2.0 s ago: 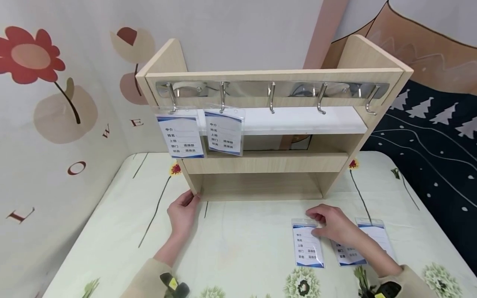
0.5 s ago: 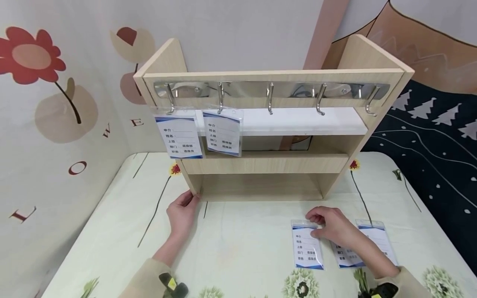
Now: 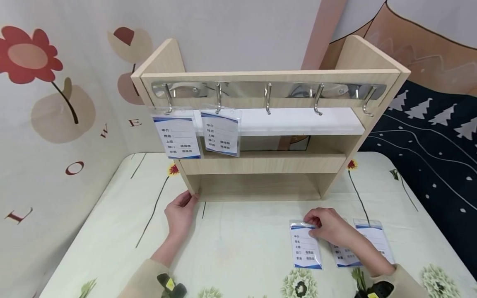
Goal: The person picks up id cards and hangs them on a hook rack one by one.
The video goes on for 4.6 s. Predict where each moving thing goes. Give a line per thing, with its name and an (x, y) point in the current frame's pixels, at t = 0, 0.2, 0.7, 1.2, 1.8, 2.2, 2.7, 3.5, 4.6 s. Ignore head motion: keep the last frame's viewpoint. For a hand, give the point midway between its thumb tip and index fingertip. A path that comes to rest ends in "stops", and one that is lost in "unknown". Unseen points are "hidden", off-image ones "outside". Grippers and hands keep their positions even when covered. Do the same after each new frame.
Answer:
blue and white ID card in clear sleeve: (306, 245) (305, 245) (306, 246) (306, 243) (304, 232) (301, 227) (302, 218) (298, 202) (286, 167)
right hand: (300, 230) (300, 229) (303, 229) (304, 223) (302, 213) (301, 209) (302, 202) (299, 187) (291, 153)

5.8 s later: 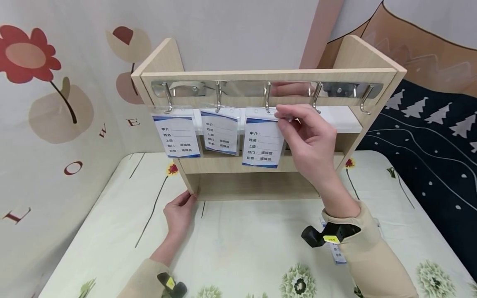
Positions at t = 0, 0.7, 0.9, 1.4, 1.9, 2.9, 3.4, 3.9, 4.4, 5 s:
right hand: (274, 116) (272, 114) (273, 114) (272, 115) (270, 111) (281, 121) (291, 148) (309, 179) (309, 206) (328, 211)

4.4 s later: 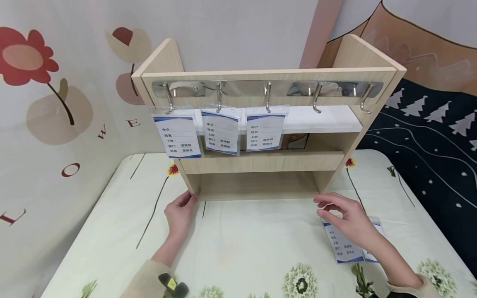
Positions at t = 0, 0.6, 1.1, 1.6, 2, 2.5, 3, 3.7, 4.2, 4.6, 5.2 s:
blue and white ID card in clear sleeve: (343, 243) (343, 243) (343, 243) (343, 243) (343, 243) (343, 243) (342, 240) (341, 240) (341, 240) (340, 241) (336, 234)
right hand: (310, 205) (329, 210) (329, 216) (332, 218) (333, 220) (333, 222) (333, 223) (331, 223) (331, 223) (332, 223) (332, 215)

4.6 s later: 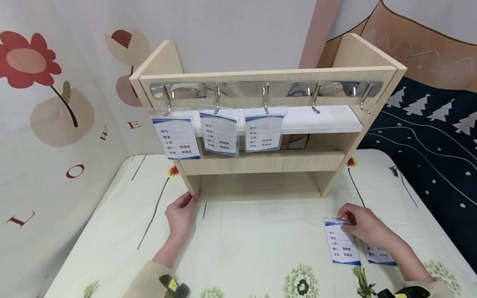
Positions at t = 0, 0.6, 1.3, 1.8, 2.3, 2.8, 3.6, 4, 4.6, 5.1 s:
blue and white ID card in clear sleeve: (341, 242) (337, 235) (335, 234) (333, 231) (332, 230) (329, 225) (326, 203) (326, 198) (325, 185) (324, 170)
right hand: (334, 224) (333, 216) (331, 215) (329, 213) (327, 214) (327, 210) (328, 192) (329, 184) (331, 173) (336, 157)

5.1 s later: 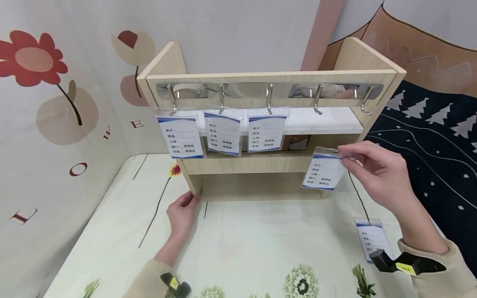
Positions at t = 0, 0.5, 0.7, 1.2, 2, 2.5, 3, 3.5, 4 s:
blue and white ID card in clear sleeve: (325, 170) (333, 153) (332, 151) (326, 142) (309, 137) (308, 139) (304, 139) (300, 134) (307, 133)
right hand: (337, 158) (351, 136) (350, 135) (342, 128) (322, 122) (322, 117) (318, 114) (321, 126) (321, 171)

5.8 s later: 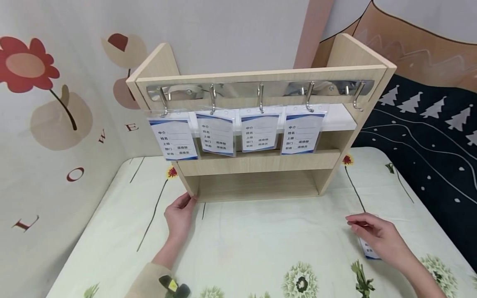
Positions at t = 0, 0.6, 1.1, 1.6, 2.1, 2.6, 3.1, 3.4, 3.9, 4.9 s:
blue and white ID card in clear sleeve: (367, 248) (367, 248) (367, 248) (367, 248) (367, 248) (367, 248) (371, 237) stops
right hand: (344, 223) (357, 221) (366, 220) stops

